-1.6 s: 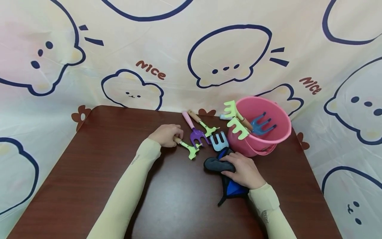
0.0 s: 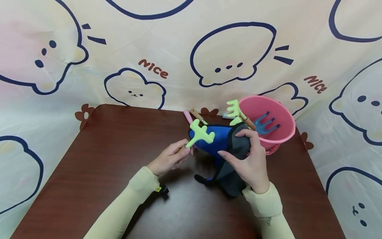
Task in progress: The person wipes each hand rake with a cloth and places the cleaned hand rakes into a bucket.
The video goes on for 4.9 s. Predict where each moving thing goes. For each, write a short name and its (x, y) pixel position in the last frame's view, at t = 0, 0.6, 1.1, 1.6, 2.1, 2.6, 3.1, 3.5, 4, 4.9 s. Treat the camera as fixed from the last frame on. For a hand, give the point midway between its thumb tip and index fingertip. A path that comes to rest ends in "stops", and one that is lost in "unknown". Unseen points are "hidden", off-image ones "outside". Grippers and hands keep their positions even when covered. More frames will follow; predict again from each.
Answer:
green hand rake with wooden handle: (195, 140) (194, 141) (191, 138) (190, 139) (206, 154) (206, 156) (201, 158) (196, 159) (194, 156) (194, 162)
blue and dark gray cloth: (223, 156) (218, 161) (224, 168) (219, 150) (208, 169) (208, 168) (207, 170) (206, 177) (206, 174) (204, 175)
left hand: (187, 153) (186, 153) (185, 151) (185, 152) (198, 165) (200, 166) (194, 165) (189, 166) (186, 164) (186, 168)
right hand: (228, 141) (227, 133) (233, 136) (225, 147) (215, 143) (216, 142) (215, 146) (213, 145) (214, 142) (205, 152)

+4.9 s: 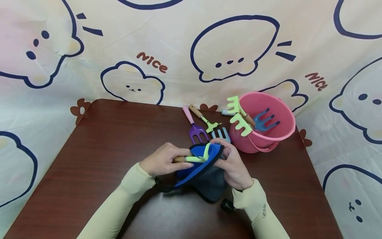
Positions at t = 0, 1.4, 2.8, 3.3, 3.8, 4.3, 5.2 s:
green hand rake with wooden handle: (194, 159) (201, 143) (207, 146) (200, 149) (196, 148) (190, 152) (166, 132)
blue and dark gray cloth: (204, 173) (207, 161) (205, 167) (201, 173) (195, 178) (196, 176) (208, 169)
left hand: (186, 165) (188, 145) (204, 160) (194, 144) (192, 148) (184, 145) (139, 121)
right hand: (205, 149) (217, 142) (209, 140) (200, 146) (190, 154) (190, 155) (205, 149)

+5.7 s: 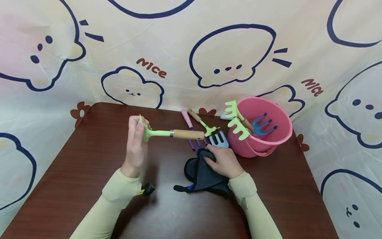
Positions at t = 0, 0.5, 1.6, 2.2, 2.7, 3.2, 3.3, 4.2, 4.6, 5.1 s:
green hand rake with wooden handle: (165, 133) (211, 119) (247, 121) stops
blue and dark gray cloth: (205, 173) (205, 173) (206, 175) (207, 177) (207, 176) (210, 166) (210, 164) (207, 169) (208, 165) (209, 165)
purple hand rake with pink handle: (192, 129) (192, 129) (192, 129) (185, 133) (182, 130) (177, 131) (180, 134) (193, 146) (188, 146) (180, 150)
left hand: (141, 122) (190, 108) (203, 104) (180, 127) (173, 134) (171, 141) (175, 144) (186, 155) (182, 153) (173, 154)
right hand: (201, 156) (200, 156) (201, 157) (206, 160) (204, 159) (216, 143) (217, 140) (207, 140) (211, 137) (217, 132)

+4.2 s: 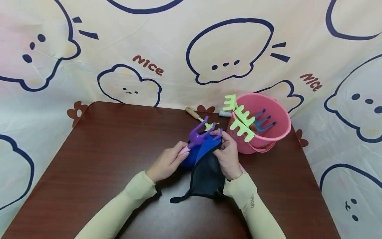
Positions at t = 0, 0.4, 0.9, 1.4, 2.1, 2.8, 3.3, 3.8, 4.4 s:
blue and dark gray cloth: (206, 167) (207, 163) (208, 163) (201, 166) (201, 170) (202, 167) (210, 155) (199, 167) (199, 169)
purple hand rake with pink handle: (191, 145) (186, 144) (178, 149) (190, 142) (197, 147) (187, 151) (175, 135) (190, 146) (185, 143)
left hand: (185, 153) (181, 151) (172, 153) (184, 153) (192, 163) (179, 160) (170, 142) (179, 147) (175, 143)
right hand: (205, 138) (209, 134) (215, 129) (200, 137) (206, 136) (212, 134) (218, 131) (199, 141) (199, 142)

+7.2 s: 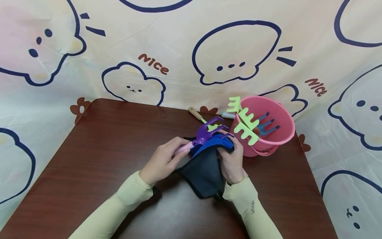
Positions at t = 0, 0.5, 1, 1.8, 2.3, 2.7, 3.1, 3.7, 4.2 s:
blue and dark gray cloth: (205, 166) (203, 164) (194, 167) (193, 166) (205, 166) (207, 154) (229, 151) (228, 151) (223, 152)
purple hand rake with pink handle: (196, 142) (202, 143) (194, 150) (189, 149) (149, 115) (152, 112) (166, 114) (207, 107) (242, 105)
left hand: (186, 149) (193, 156) (186, 145) (166, 134) (120, 112) (126, 112) (142, 115) (185, 106) (225, 97)
right hand: (214, 135) (205, 141) (194, 151) (194, 162) (202, 150) (204, 158) (214, 169) (212, 167) (219, 158)

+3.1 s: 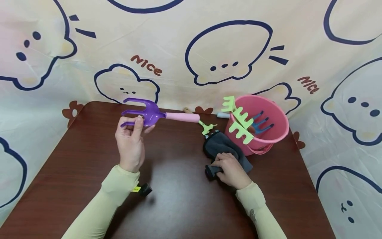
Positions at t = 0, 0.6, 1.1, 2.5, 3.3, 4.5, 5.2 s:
blue and dark gray cloth: (224, 151) (224, 150) (218, 152) (219, 154) (218, 154) (213, 163) (198, 149)
purple hand rake with pink handle: (160, 116) (201, 107) (236, 104) (252, 119) stops
green hand rake with wooden handle: (200, 123) (200, 123) (200, 123) (200, 123) (194, 128) (182, 139) (180, 145)
left hand: (136, 117) (178, 107) (219, 97) (222, 103) (190, 123) (182, 142) (179, 151)
right hand: (210, 169) (208, 167) (215, 158) (215, 157) (216, 157) (225, 151) (197, 135)

